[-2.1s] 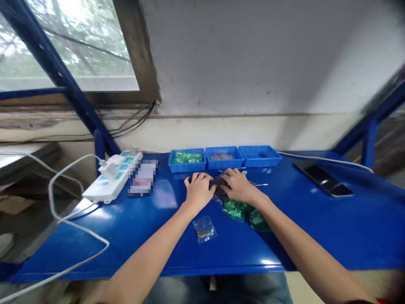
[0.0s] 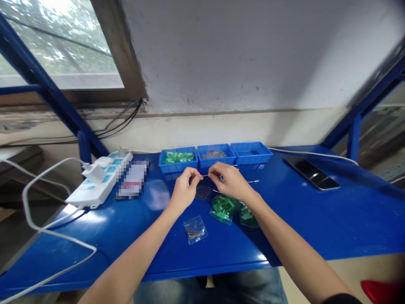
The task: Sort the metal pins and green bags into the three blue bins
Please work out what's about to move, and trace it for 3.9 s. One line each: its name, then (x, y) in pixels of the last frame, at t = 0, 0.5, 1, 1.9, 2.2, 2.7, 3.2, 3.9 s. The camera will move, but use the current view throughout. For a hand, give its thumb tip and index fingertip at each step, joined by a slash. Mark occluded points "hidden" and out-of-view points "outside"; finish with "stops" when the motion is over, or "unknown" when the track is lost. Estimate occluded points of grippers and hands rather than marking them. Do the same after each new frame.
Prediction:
small clear bag of parts: (203, 193) (205, 182) hidden hidden hidden hidden hidden hidden
left hand: (200, 176)/(201, 176) (199, 182)/(200, 183) (218, 204)/(213, 191) (199, 226)/(204, 204) (198, 215)/(198, 214) (194, 180)/(194, 171) (215, 192)/(216, 187) (198, 178)/(200, 184)
right hand: (213, 174)/(212, 178) (215, 175)/(213, 171) (244, 137)/(242, 136) (224, 136)/(221, 134) (198, 166)/(197, 162) (209, 170)/(210, 172) (224, 165)/(224, 160) (211, 184)/(208, 184)

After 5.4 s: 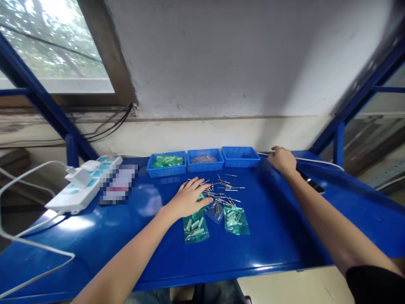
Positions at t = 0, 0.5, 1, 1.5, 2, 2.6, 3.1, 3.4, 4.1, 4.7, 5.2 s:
left hand: (212, 200)/(212, 186) (211, 202)/(213, 186) (191, 174)/(188, 161) (189, 167)/(188, 154) (181, 186)/(182, 188) (190, 185)/(191, 188) (186, 186)/(187, 189) (188, 186)/(191, 186) (192, 180)/(195, 174) (189, 177)/(190, 183) (183, 184)/(183, 183)
right hand: (270, 157)/(269, 152) (269, 160)/(268, 161) (235, 160)/(236, 156) (223, 159)/(226, 157) (234, 168)/(228, 161) (207, 185)/(206, 187) (222, 175)/(222, 169) (203, 190)/(201, 184) (228, 156)/(227, 160) (200, 183)/(199, 180) (235, 156)/(239, 149)

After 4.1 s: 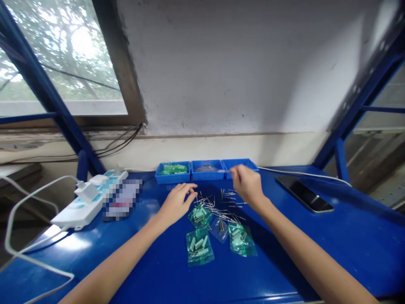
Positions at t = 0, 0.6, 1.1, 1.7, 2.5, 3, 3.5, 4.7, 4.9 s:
green bag of sleeves: (201, 217) (201, 217) (201, 217) (201, 217) (201, 217) (200, 217) (207, 189) hidden hidden
left hand: (196, 194)/(199, 188) (193, 191)/(194, 197) (187, 198)/(187, 196) (198, 195)/(199, 200) (198, 195)/(200, 199) (199, 213)/(192, 212) (201, 203)/(203, 201) (185, 204)/(188, 205) (184, 200)/(185, 203)
right hand: (231, 170)/(230, 174) (204, 197)/(203, 194) (238, 170)/(241, 163) (207, 195)/(206, 196) (207, 197)/(206, 197) (229, 179)/(231, 173) (209, 189)/(210, 181) (229, 192)/(219, 182) (227, 196)/(215, 187)

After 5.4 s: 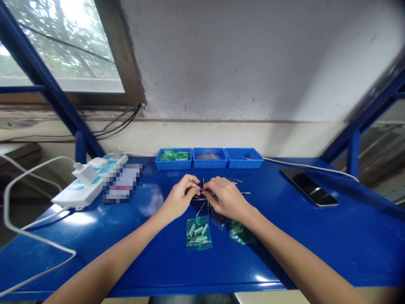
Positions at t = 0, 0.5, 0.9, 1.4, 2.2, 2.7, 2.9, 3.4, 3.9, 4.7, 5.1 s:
clear bag of brass pins: (219, 220) (223, 217) (214, 193) hidden hidden hidden hidden hidden hidden hidden hidden
left hand: (198, 187)/(198, 184) (223, 224)/(219, 221) (200, 189)/(204, 189) (195, 199)/(199, 196) (191, 190)/(193, 195) (190, 200)/(189, 205) (191, 190)/(193, 195) (196, 195)/(197, 194) (199, 189)/(201, 192) (200, 193)/(197, 196) (193, 198)/(192, 201)
right hand: (204, 192)/(205, 193) (236, 169)/(237, 166) (210, 179)/(206, 186) (255, 134)/(256, 122) (201, 195)/(199, 195) (234, 166)/(237, 163) (206, 191)/(205, 189) (236, 155)/(238, 154) (209, 185)/(212, 189) (211, 178)/(212, 180) (239, 161)/(242, 155)

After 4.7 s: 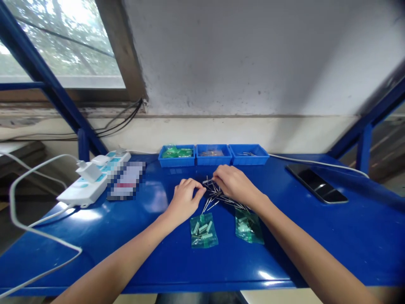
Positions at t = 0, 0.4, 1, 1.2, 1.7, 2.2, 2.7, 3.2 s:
metal pin: hidden hidden (204, 178) (240, 143) hidden hidden hidden hidden
left hand: (204, 191)/(202, 193) (197, 196)/(196, 199) (202, 190)/(201, 184) (199, 198)/(199, 199) (200, 187)/(202, 193) (214, 199)/(213, 202) (210, 191)/(210, 190) (204, 197)/(205, 198)
right hand: (216, 175)/(216, 178) (244, 158)/(246, 151) (216, 175)/(215, 176) (240, 156)/(246, 147) (208, 189)/(206, 189) (227, 176)/(226, 171) (236, 158)/(237, 155) (212, 197)/(212, 195)

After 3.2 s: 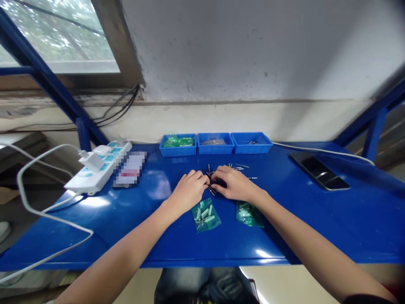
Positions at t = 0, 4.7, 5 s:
left hand: (206, 185)/(207, 185) (202, 164)/(206, 158) (205, 165)/(208, 159)
right hand: (214, 184)/(213, 182) (219, 166)/(215, 160) (216, 172)/(216, 173)

